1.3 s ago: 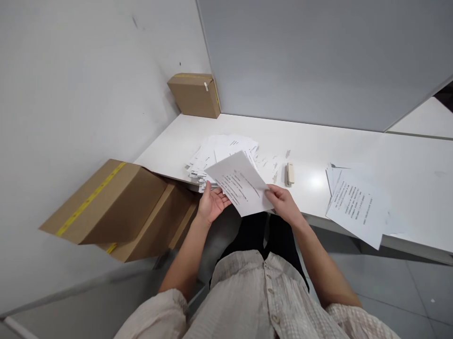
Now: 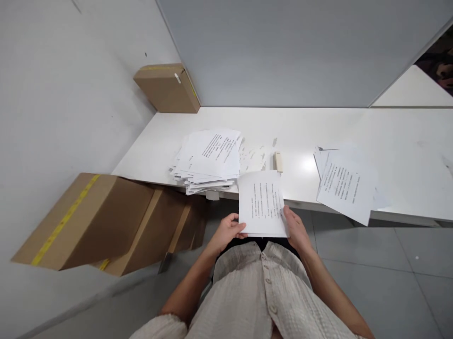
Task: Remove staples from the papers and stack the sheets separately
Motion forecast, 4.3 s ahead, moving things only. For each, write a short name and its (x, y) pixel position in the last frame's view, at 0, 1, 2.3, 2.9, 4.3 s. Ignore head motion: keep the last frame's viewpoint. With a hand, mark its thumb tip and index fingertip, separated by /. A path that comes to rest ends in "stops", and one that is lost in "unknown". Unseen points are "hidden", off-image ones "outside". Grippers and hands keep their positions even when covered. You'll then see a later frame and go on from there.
white sheets with short printed lines: (261, 203) (281, 174) (281, 179) (286, 187) (298, 203)
left hand: (246, 224)/(243, 222) (257, 173)/(259, 170) (262, 179)/(264, 172) (263, 178)/(261, 175) (266, 177)/(280, 170)
right hand: (282, 209)/(274, 206) (293, 180)/(293, 176) (301, 177)/(288, 175) (307, 186)/(310, 192) (308, 199)/(304, 197)

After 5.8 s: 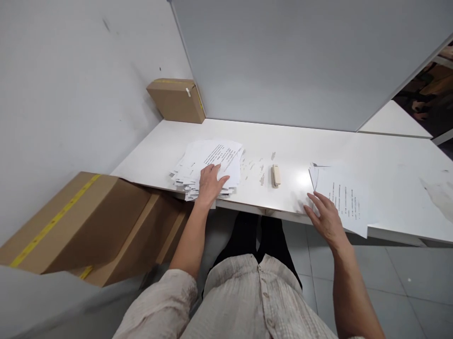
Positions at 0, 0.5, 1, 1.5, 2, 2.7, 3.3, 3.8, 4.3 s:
white sheets with dense printed text: (222, 160) (221, 162) (253, 195) (264, 206) (265, 210) (266, 211) (280, 200) (286, 185) (283, 182)
left hand: (226, 176)/(220, 165) (213, 171)/(215, 173) (232, 198)/(234, 195) (225, 182)/(222, 174) (217, 182)/(222, 182) (237, 209)/(236, 213) (255, 209)/(250, 192) (263, 185)/(265, 186) (259, 183)/(257, 178)
right hand: (307, 208)/(307, 194) (269, 211)/(262, 200) (268, 196)/(255, 194) (276, 203)/(274, 199) (275, 207)/(272, 204) (289, 206)/(277, 202) (286, 219)/(282, 210) (293, 193)/(292, 186) (303, 184)/(298, 182)

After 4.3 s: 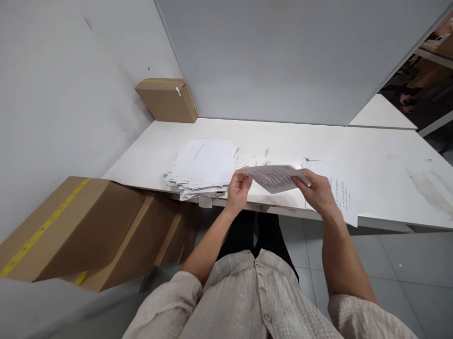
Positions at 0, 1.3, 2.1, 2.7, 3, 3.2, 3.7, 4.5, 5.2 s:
white sheets with dense printed text: (273, 177) (277, 199) (286, 207) (286, 207) (329, 195) (329, 194) (322, 192) stops
mostly blank white sheets: (212, 163) (212, 163) (212, 163) (212, 163) (212, 163) (212, 163) (212, 163) (262, 196) (259, 208)
left hand: (251, 179)/(250, 175) (254, 187)/(256, 184) (258, 183)/(271, 176) (257, 184)/(271, 177) (260, 185)/(272, 176) (256, 189)/(265, 181) (218, 181)/(214, 173) (237, 199)/(237, 194) (217, 178)/(218, 179)
right hand: (293, 179)/(288, 177) (296, 209)/(293, 209) (296, 211)/(293, 209) (299, 212)/(296, 210) (341, 203)/(340, 200) (351, 195)/(363, 194) (288, 201)/(288, 194) (267, 200)/(263, 197) (268, 208)/(263, 204)

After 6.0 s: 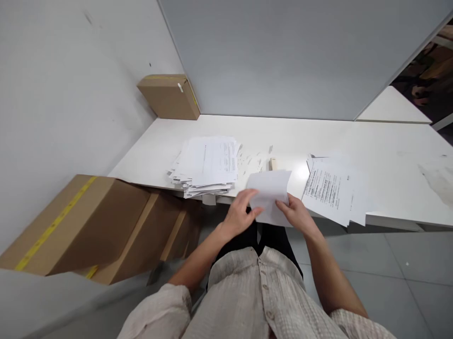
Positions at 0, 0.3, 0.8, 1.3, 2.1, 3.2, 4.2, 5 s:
mostly blank white sheets: (269, 195) (265, 180) (268, 183) (265, 183) (269, 183) (282, 178) (283, 182) (293, 207)
left hand: (262, 210)/(259, 192) (257, 181)/(246, 157) (253, 182)/(254, 176) (258, 181)/(250, 172) (260, 182)/(254, 175) (262, 173)/(265, 170) (262, 171)/(260, 179) (264, 180)/(276, 172)
right hand: (277, 200)/(273, 197) (286, 187)/(283, 190) (285, 181)/(284, 184) (283, 180)/(281, 182) (288, 180)/(280, 181) (290, 181)/(290, 172) (294, 187)/(293, 181) (302, 203)/(302, 200)

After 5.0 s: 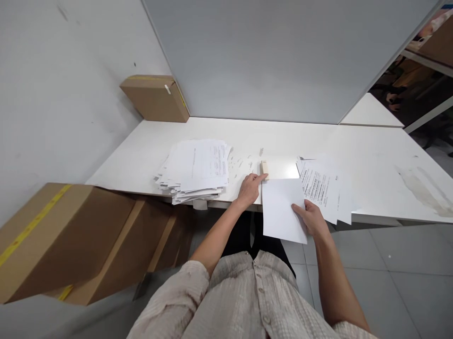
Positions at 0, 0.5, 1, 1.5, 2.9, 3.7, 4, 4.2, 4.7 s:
mostly blank white sheets: (284, 210) (287, 209) (316, 193) stops
white sheets with faint print: (206, 163) (206, 163) (206, 163) (206, 163) (253, 202) (259, 197) (253, 186) (255, 187) (259, 189)
left hand: (256, 183)/(266, 175) (254, 184)/(266, 175) (229, 185)/(228, 174) (216, 181)/(218, 176) (208, 179)/(208, 183) (256, 219)/(257, 208) (246, 191)/(233, 165) (240, 187)/(241, 180) (241, 187)/(243, 183)
right hand: (293, 205)/(293, 202) (301, 206)/(301, 203) (333, 187)/(347, 182) (252, 197)/(251, 190) (259, 200)/(255, 194) (264, 201)/(262, 197) (276, 198)/(270, 201) (279, 189)/(273, 193) (271, 183)/(273, 187)

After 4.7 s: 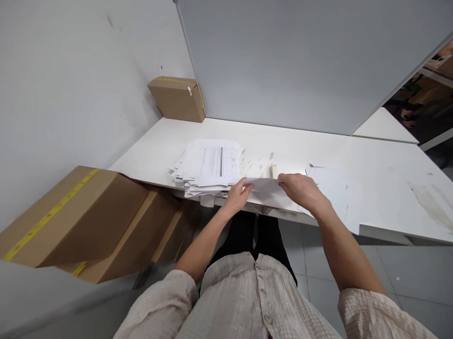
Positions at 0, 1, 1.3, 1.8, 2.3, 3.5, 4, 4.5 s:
white sheets with faint print: (268, 190) (278, 180) (281, 181) (281, 177) (291, 218) (300, 208) (325, 198) (325, 198)
left hand: (252, 185)/(254, 182) (253, 174)/(256, 167) (259, 177)/(263, 176) (258, 176)/(259, 182) (267, 204)/(262, 213) (263, 186)/(275, 176) (235, 181)/(234, 171) (225, 179)/(228, 179)
right hand: (283, 184)/(283, 188) (288, 184)/(286, 180) (289, 188)/(289, 180) (289, 189)/(286, 184) (301, 220)/(296, 218) (312, 212)/(310, 213) (347, 200)/(362, 198) (266, 196)/(265, 188)

